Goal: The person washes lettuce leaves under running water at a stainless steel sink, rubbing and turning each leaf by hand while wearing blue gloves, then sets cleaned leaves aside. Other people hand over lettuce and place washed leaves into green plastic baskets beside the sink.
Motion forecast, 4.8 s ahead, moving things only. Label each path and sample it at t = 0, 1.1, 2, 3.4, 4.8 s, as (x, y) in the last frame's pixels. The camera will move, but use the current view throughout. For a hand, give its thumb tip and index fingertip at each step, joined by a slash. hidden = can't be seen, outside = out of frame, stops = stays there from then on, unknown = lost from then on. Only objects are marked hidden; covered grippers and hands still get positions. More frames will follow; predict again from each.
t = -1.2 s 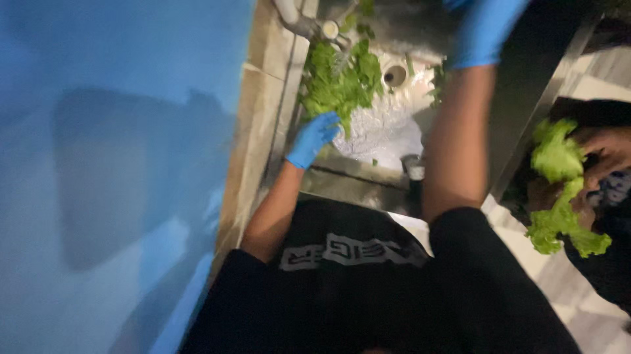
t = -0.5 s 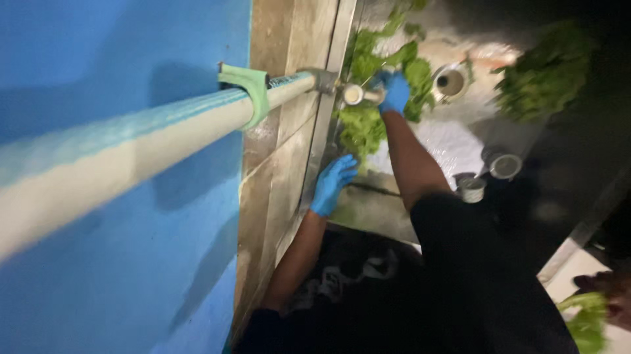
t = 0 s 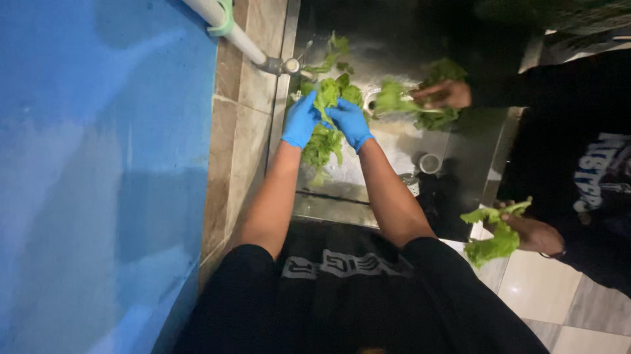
green lettuce leaf: (327, 96) (306, 61) (318, 64) hidden hidden
left hand: (321, 79)/(326, 81) (295, 50)/(289, 41) (310, 44)/(331, 25) (295, 180)/(293, 190) (298, 188)/(293, 202)
right hand: (314, 97)/(313, 92) (309, 88)/(304, 83) (330, 95)/(331, 85) unknown

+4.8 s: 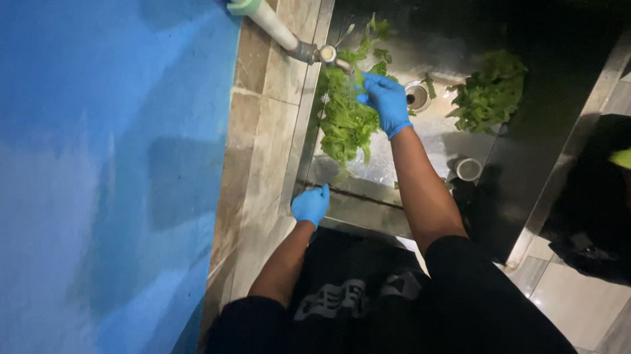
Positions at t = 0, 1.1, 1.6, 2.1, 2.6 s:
green lettuce leaf: (357, 81) (352, 85) (360, 84) (367, 58) (376, 61)
left hand: (327, 184)/(320, 198) (340, 47)/(341, 44) (349, 47)/(346, 44) (351, 45)/(368, 32) (345, 27)/(375, 12)
right hand: (362, 82)/(359, 74) (355, 81)/(349, 80) (370, 89)/(367, 87) (383, 111)/(369, 99) (399, 105)/(391, 94)

